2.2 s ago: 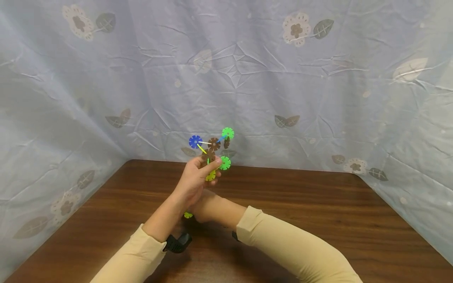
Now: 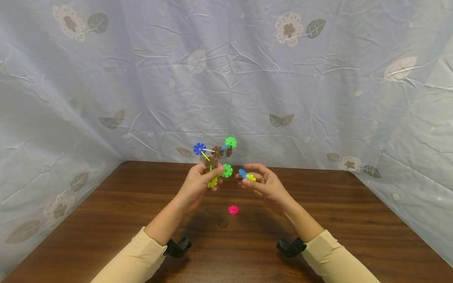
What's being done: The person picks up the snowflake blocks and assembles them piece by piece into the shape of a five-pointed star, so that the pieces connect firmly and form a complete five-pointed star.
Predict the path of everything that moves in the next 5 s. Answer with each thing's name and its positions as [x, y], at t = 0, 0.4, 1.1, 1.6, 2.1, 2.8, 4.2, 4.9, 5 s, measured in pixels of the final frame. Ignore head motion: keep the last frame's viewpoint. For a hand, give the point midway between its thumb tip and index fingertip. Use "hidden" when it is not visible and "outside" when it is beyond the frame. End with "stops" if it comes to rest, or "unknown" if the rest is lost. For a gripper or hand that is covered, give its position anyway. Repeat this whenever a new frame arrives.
joined blue and yellow snowflake blocks: [248, 176] [250, 174] [249, 173] [248, 173] [247, 173] [246, 175] [238, 172] stops
left hand: [222, 168] [223, 169] [225, 170] [225, 170] [224, 170] [225, 171] [219, 165] [216, 160] [216, 160]

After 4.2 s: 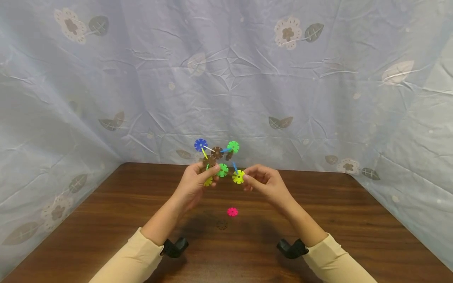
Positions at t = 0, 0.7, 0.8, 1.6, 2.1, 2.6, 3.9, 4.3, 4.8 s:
multicolored snowflake block star assembly: [215, 157] [219, 155] [220, 153] [218, 152] [208, 145] [207, 145] [209, 144] [214, 148] [217, 149]
joined blue and yellow snowflake blocks: [237, 174] [234, 175] [234, 174] [232, 177] [221, 168] [221, 168] [222, 168] [225, 172] [227, 176]
single brown snowflake block: [222, 225] [222, 225] [222, 225] [222, 225] [222, 225] [222, 225] [233, 169] stops
left hand: [218, 167] [215, 162] [216, 162] [230, 171] [221, 163] [220, 162] [220, 163] [224, 168] [226, 170]
right hand: [242, 177] [237, 180] [238, 179] [234, 181] [231, 182] [220, 221] [235, 173] stops

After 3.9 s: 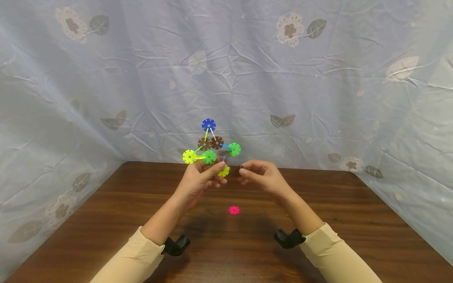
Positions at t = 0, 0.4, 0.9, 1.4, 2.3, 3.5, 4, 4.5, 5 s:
multicolored snowflake block star assembly: [211, 145] [216, 148] [219, 149] [221, 149] [223, 149] [225, 151] stops
joined blue and yellow snowflake blocks: [224, 169] [227, 173] [230, 177] [231, 179] [234, 180] [234, 181] [234, 182] [234, 181] [231, 178]
left hand: [223, 164] [227, 168] [229, 171] [230, 173] [233, 177] [234, 178] [234, 179] [234, 177] [231, 175]
right hand: [238, 174] [239, 168] [240, 171] [243, 166] [242, 165] [240, 169] stops

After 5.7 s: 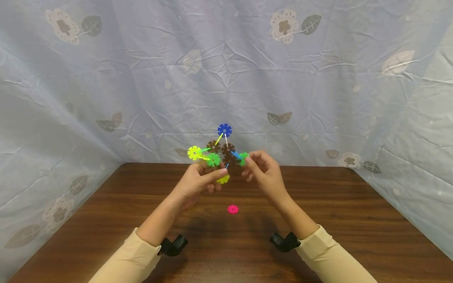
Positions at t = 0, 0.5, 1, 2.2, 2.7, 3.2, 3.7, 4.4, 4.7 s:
multicolored snowflake block star assembly: [220, 149] [220, 148] [221, 149] [203, 139] [201, 137] [202, 139] [203, 141] [211, 147] [211, 147]
joined blue and yellow snowflake blocks: [224, 176] [218, 174] [214, 179] [200, 168] [197, 167] [198, 168] [200, 170] [207, 175] [207, 176]
single brown snowflake block: [229, 159] [226, 158] [223, 161] [211, 153] [209, 151] [210, 153] [211, 155] [218, 162] [219, 162]
joined green and yellow snowflake blocks: hidden hidden hidden [189, 200] [189, 200] [187, 200] [207, 184] [249, 180] [249, 176]
left hand: [225, 170] [222, 166] [219, 163] [205, 153] [203, 150] [204, 150] [206, 153] [215, 159] [215, 159]
right hand: [245, 160] [241, 162] [239, 164] [206, 179] [183, 202] [182, 204] [198, 190] [242, 179] [242, 179]

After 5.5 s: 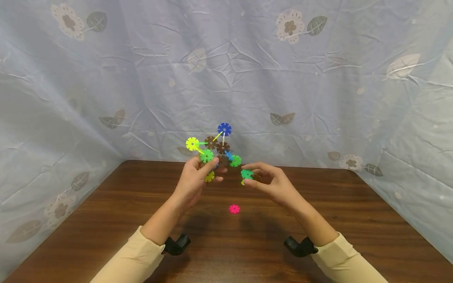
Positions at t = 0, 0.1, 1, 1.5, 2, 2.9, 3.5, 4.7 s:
multicolored snowflake block star assembly: [216, 146] [216, 146] [223, 144] [231, 144] [233, 146] stops
joined blue and yellow snowflake blocks: [210, 175] [211, 175] [214, 179] [220, 181] [223, 184] [222, 186] [224, 186] [216, 181]
single brown snowflake block: [222, 161] [223, 161] [230, 165] [234, 169] [236, 172] [235, 174] [236, 174] [230, 171]
left hand: [219, 159] [219, 159] [223, 162] [228, 166] [232, 167] [230, 169] [232, 168] [226, 167]
right hand: [242, 177] [240, 177] [241, 172] [248, 166] [247, 166] [244, 168] [245, 167] [261, 161]

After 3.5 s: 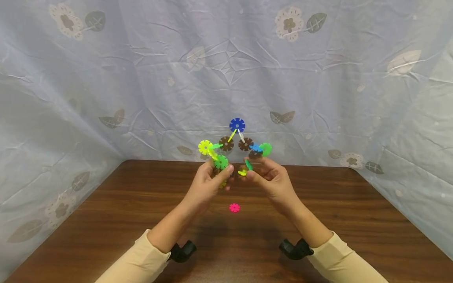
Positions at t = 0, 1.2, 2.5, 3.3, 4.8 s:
multicolored snowflake block star assembly: [233, 145] [232, 147] [236, 140] [229, 140] [225, 136]
joined blue and yellow snowflake blocks: [223, 185] [215, 180] [216, 168] [205, 163] [199, 157]
single brown snowflake block: [235, 173] [230, 170] [233, 164] [223, 160] [216, 156]
joined green and yellow snowflake blocks: [246, 170] [241, 169] [245, 170] [230, 165] [226, 161]
right hand: [245, 166] [260, 160] [257, 159] [251, 164] [232, 207]

